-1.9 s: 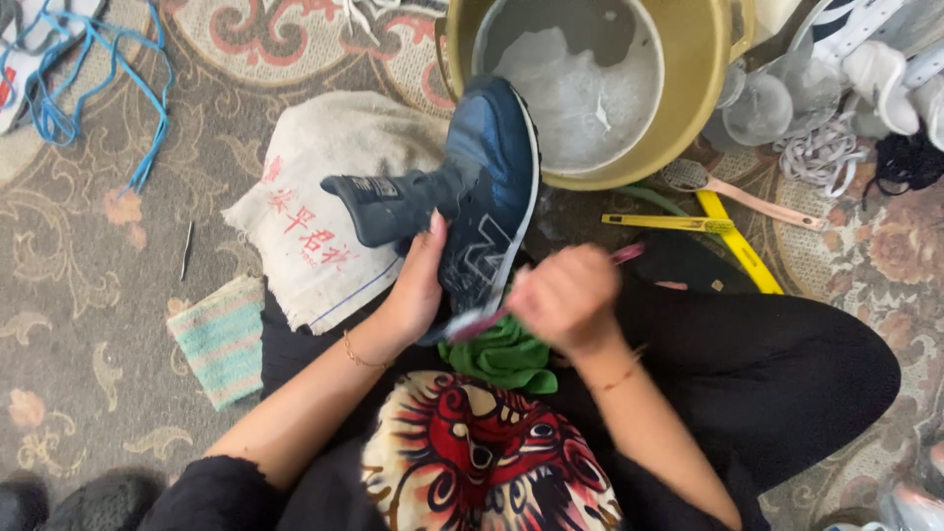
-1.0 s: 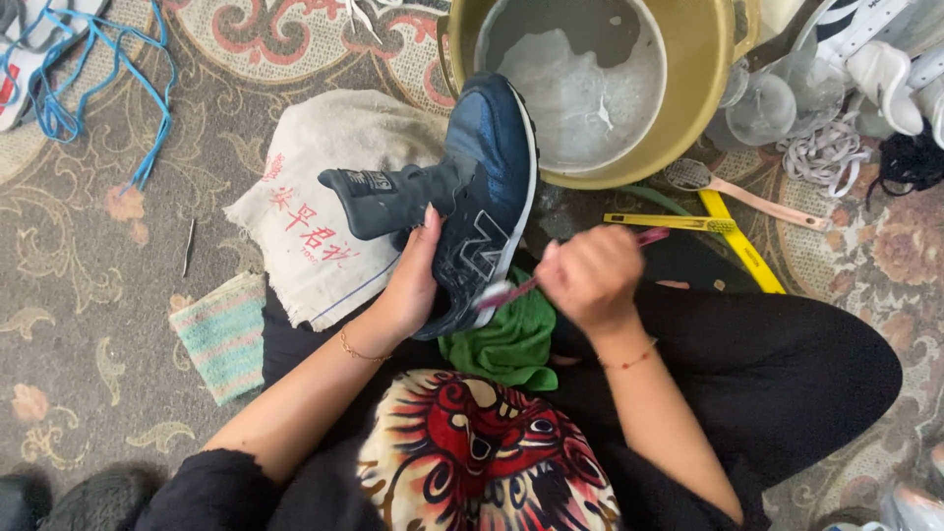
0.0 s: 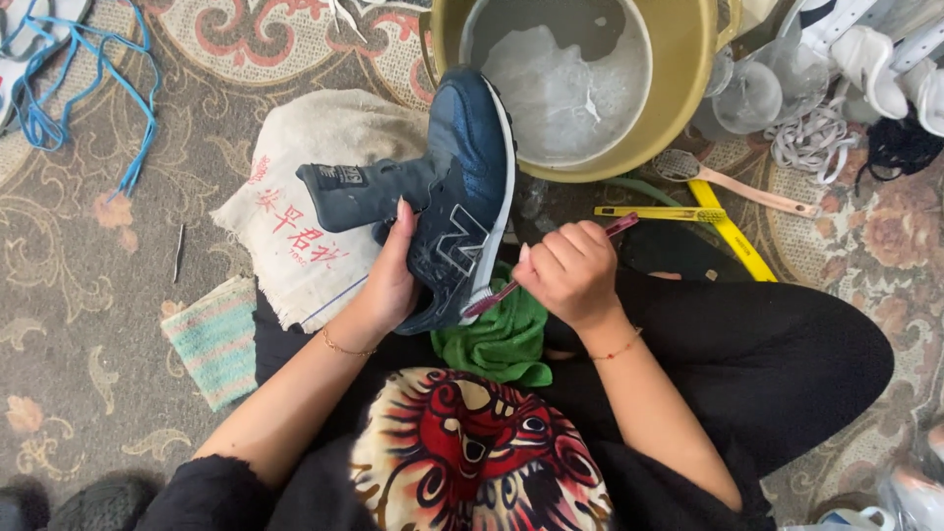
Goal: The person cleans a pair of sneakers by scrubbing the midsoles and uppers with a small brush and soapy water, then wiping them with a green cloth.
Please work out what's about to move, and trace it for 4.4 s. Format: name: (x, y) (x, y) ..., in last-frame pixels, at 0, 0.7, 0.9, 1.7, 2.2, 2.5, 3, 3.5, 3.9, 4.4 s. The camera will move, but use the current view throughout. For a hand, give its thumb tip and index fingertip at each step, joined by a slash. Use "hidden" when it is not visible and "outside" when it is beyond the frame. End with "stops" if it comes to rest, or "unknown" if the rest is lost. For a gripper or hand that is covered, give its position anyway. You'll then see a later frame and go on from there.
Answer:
navy blue sneaker: (457, 199) (457, 197) (455, 201) (415, 206) (451, 231) (421, 194) (355, 155) (434, 181) (307, 160) (414, 228)
magenta toothbrush: (550, 265) (576, 223) (557, 257) (515, 303) (553, 236) (507, 336) (636, 360) (439, 428) (560, 352) (514, 416)
green cloth: (496, 339) (496, 339) (496, 339) (489, 350) (532, 284) (516, 270) (530, 342) (439, 275) (486, 355) (482, 317)
left hand: (406, 201)/(462, 195) (405, 205)/(462, 203) (400, 206)/(460, 204) (344, 196)/(414, 186) (413, 265)/(448, 237) (414, 277)/(445, 244) (299, 218)/(361, 170) (346, 240)/(470, 234) (158, 196)/(296, 122) (328, 294)/(446, 232)
right hand: (522, 257)/(538, 275) (562, 207)/(571, 239) (537, 232)/(556, 260) (502, 331)/(520, 307) (531, 241)/(552, 211) (514, 282)/(502, 263) (566, 317)/(566, 291) (450, 365)/(411, 318) (531, 330)/(514, 316) (497, 345)/(495, 303)

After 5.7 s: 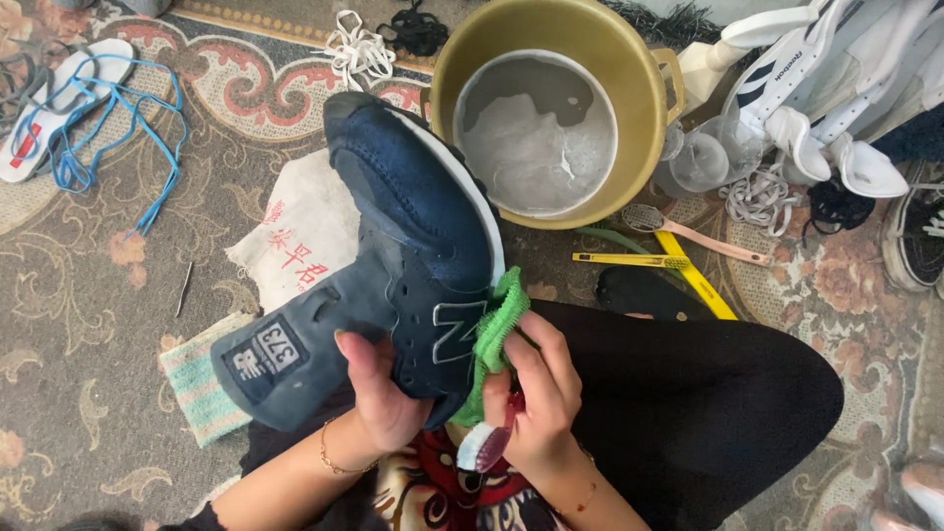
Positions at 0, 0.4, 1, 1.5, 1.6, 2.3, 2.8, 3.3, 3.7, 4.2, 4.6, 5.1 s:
navy blue sneaker: (425, 265) (353, 217) (312, 165) (477, 276) (476, 274) (476, 261) (425, 287) (420, 287) (419, 283) (416, 282) (412, 293) (415, 277)
magenta toothbrush: (504, 420) (573, 413) (454, 426) (743, 180) (742, 182) (763, 183) (582, 257) (506, 310) (533, 287) (512, 299) (534, 280) (534, 271)
green cloth: (494, 336) (516, 374) (453, 360) (475, 376) stops
left hand: (340, 334)/(449, 282) (248, 271)/(338, 192) (260, 227)/(312, 164) (496, 328)/(475, 313) (505, 337)/(490, 310) (414, 240)/(446, 207) (415, 290)/(438, 293) (413, 285)/(428, 299) (400, 277)/(406, 298) (390, 277)/(389, 300) (409, 299)/(424, 312) (389, 270)/(396, 291)
right hand: (501, 360)/(497, 332) (545, 365)/(528, 346) (448, 394)/(442, 363) (740, 200)/(748, 188) (734, 193)/(738, 187) (758, 198)/(762, 168) (586, 266)/(581, 277) (513, 315)/(515, 322) (518, 304)/(520, 311) (511, 305)/(515, 308) (527, 298)/(526, 299) (532, 284)/(530, 285)

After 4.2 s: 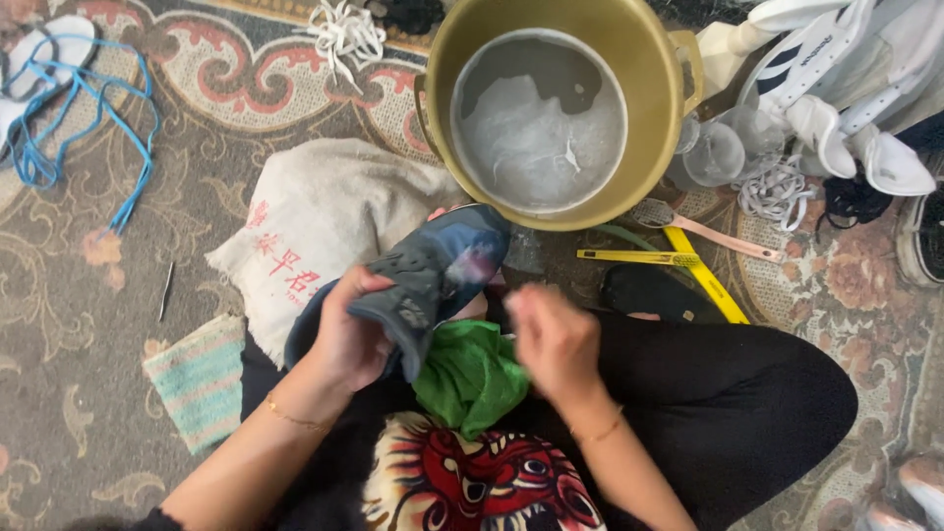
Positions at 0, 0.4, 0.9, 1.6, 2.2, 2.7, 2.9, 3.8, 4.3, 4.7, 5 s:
navy blue sneaker: (413, 283) (409, 292) (412, 278) (401, 299) (402, 309) (401, 306) (400, 307) (407, 299) (399, 306) (402, 304) (407, 299)
magenta toothbrush: (513, 295) (536, 275) (536, 267) (517, 294) (502, 300) (523, 285) (522, 293) (629, 332) (474, 328) (506, 345) (621, 320)
green cloth: (470, 375) (470, 375) (470, 375) (470, 375) (470, 375) (470, 375) (470, 375) (537, 312) (459, 260) (488, 300) (535, 309)
left hand: (385, 278)/(384, 303) (406, 298)/(422, 312) (384, 271)/(392, 293) (398, 323)/(408, 336) (419, 340)/(430, 345) (408, 335)/(421, 341) (404, 332)/(417, 339) (399, 323)/(411, 328) (418, 323)/(434, 330) (429, 321)/(447, 329) (420, 315)/(440, 321)
right hand: (512, 301)/(516, 305) (528, 294)/(528, 295) (534, 281)/(531, 281) (512, 307)/(512, 304) (500, 312)/(501, 310) (515, 306)/(515, 305) (524, 304)/(520, 300) (552, 325)/(575, 324) (463, 302)/(444, 272) (507, 317)/(487, 299) (576, 313)/(557, 286)

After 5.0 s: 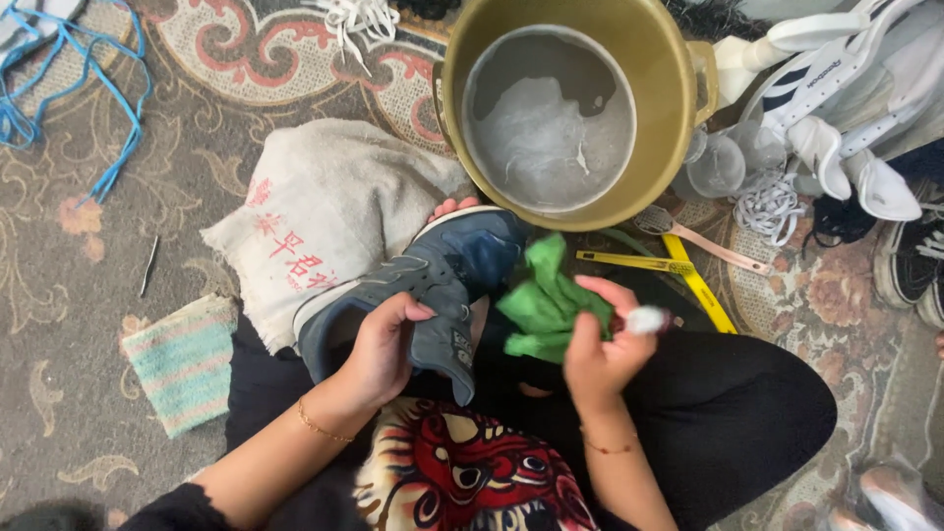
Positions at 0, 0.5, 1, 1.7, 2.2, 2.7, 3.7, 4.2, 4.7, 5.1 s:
navy blue sneaker: (409, 288) (407, 287) (406, 291) (417, 282) (395, 345) (421, 357) (315, 295) (340, 315) (351, 329) (379, 342)
magenta toothbrush: (627, 320) (514, 338) (485, 305) (556, 334) (582, 326) (615, 353) (787, 201) (771, 175) (621, 241) (514, 298)
green cloth: (549, 304) (497, 279) (490, 248) (497, 378) stops
left hand: (420, 305)/(441, 312) (424, 299)/(445, 311) (428, 299)/(447, 311) (404, 279)/(428, 281) (424, 431)/(434, 418) (395, 497)/(395, 457) (372, 342)/(377, 322) (425, 349)/(422, 340) (454, 349)/(427, 340) (468, 368)/(453, 361)
right hand: (581, 311)/(566, 283) (508, 317)/(481, 305) (497, 280)/(470, 257) (547, 336)/(532, 302) (565, 329)/(592, 347) (612, 356)/(612, 360) (766, 223)/(779, 229) (771, 187)/(765, 180) (641, 258)/(637, 231) (520, 276)/(519, 318)

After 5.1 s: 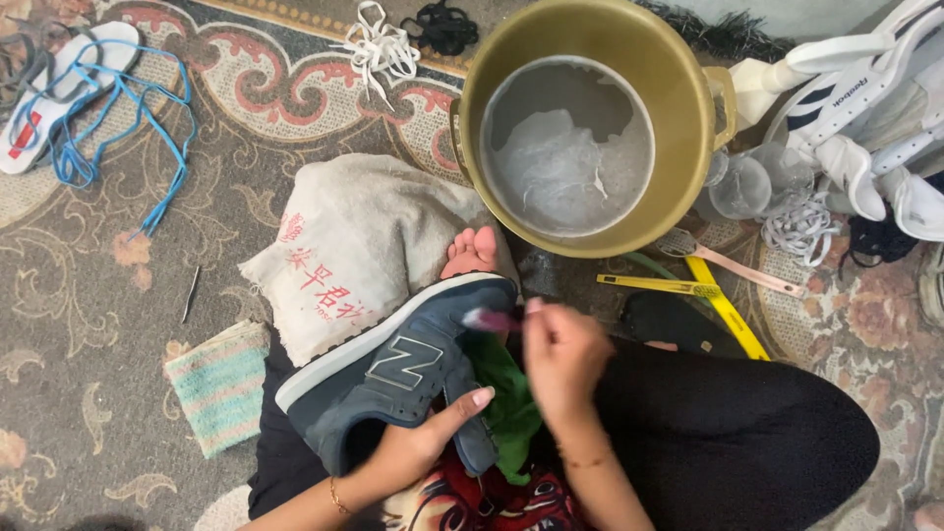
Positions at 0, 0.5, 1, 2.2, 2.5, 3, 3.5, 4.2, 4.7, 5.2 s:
navy blue sneaker: (395, 369) (390, 369) (394, 372) (405, 389) (397, 389) (403, 391) (407, 396) (400, 367) (391, 350) (394, 347)
magenta toothbrush: (528, 324) (559, 303) (518, 318) (529, 328) (558, 315) (550, 313) (567, 321) (547, 309) (518, 323) (499, 352)
left hand: (482, 396)/(467, 388) (477, 394)/(467, 367) (483, 397)/(465, 398) (504, 415)/(464, 360) (502, 418)/(465, 362) (504, 424)/(467, 368) (510, 405)/(478, 332) (497, 396)/(473, 396) (411, 354)/(445, 328) (391, 331)/(448, 311)
right hand: (533, 304)/(534, 345) (565, 290)/(564, 327) (541, 297)/(543, 336) (537, 298)/(549, 341) (550, 288)/(556, 329) (553, 287)/(561, 324) (554, 293)/(554, 325) (550, 297)/(548, 320) (541, 297)/(547, 336) (513, 315)/(524, 353)

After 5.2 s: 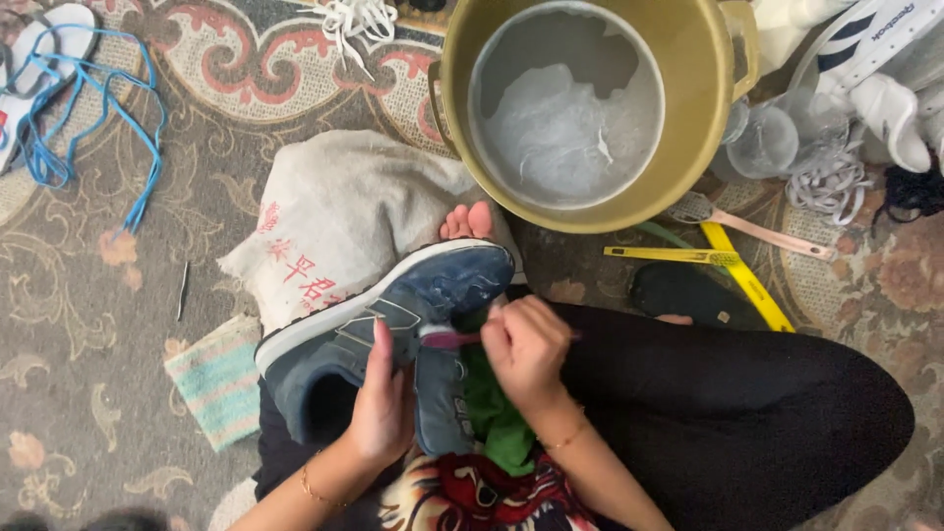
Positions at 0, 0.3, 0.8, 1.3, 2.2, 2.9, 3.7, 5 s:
navy blue sneaker: (383, 336) (382, 325) (381, 318) (388, 335) (353, 380) (367, 375) (347, 314) (347, 276)
magenta toothbrush: (494, 338) (496, 326) (563, 272) (508, 307) (623, 334) (487, 377) (452, 354) (498, 335)
green cloth: (499, 410) (499, 410) (499, 410) (499, 410) (544, 384) (495, 311) (458, 280) (478, 309)
left hand: (378, 321)/(440, 294) (366, 312)/(426, 283) (375, 313)/(425, 290) (408, 345)/(424, 309) (467, 406)/(443, 331) (484, 400)/(478, 339) (378, 310)/(399, 299) (405, 249)/(414, 254)
right hand: (507, 298)/(520, 337) (515, 292)/(524, 328) (563, 259)/(567, 300) (528, 276)/(533, 313) (572, 366)/(583, 351) (481, 352)/(461, 313) (464, 327)/(447, 291) (497, 316)/(463, 301)

